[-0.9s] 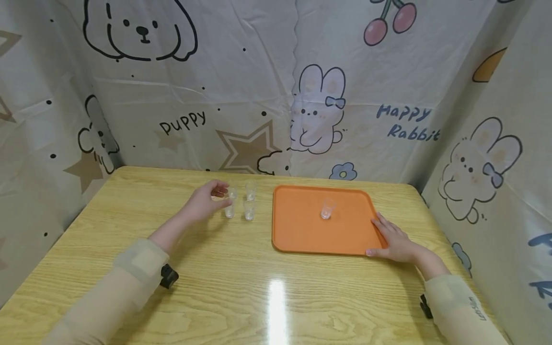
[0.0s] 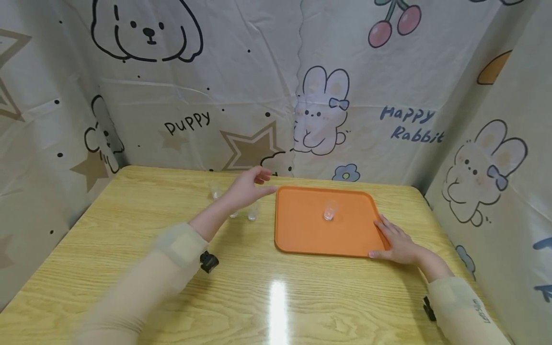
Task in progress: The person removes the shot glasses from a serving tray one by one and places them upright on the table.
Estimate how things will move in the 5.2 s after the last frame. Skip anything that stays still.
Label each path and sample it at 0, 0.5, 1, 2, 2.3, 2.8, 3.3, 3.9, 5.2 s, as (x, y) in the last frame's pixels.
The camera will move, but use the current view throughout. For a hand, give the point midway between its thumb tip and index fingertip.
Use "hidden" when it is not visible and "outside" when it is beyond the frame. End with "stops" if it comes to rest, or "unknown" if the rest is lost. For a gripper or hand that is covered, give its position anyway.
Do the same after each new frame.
clear shot glass: (329, 213) (329, 213) (329, 213) (330, 212) (330, 213) (324, 217) (315, 209) (288, 192) (209, 201)
left hand: (274, 181) (303, 181) (320, 188) (334, 206) (333, 207) (329, 210) (319, 201) (290, 182) (211, 193)

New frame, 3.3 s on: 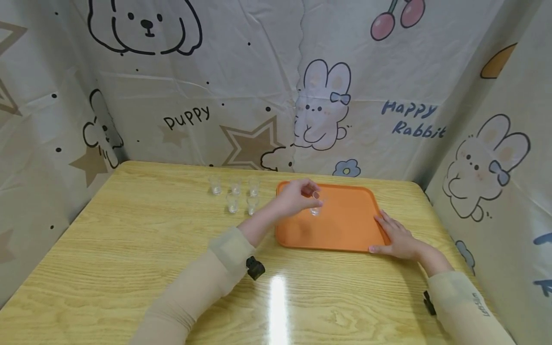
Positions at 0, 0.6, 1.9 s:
clear shot glass: (316, 205) (288, 188) (209, 196)
left hand: (320, 197) (291, 177) (211, 188)

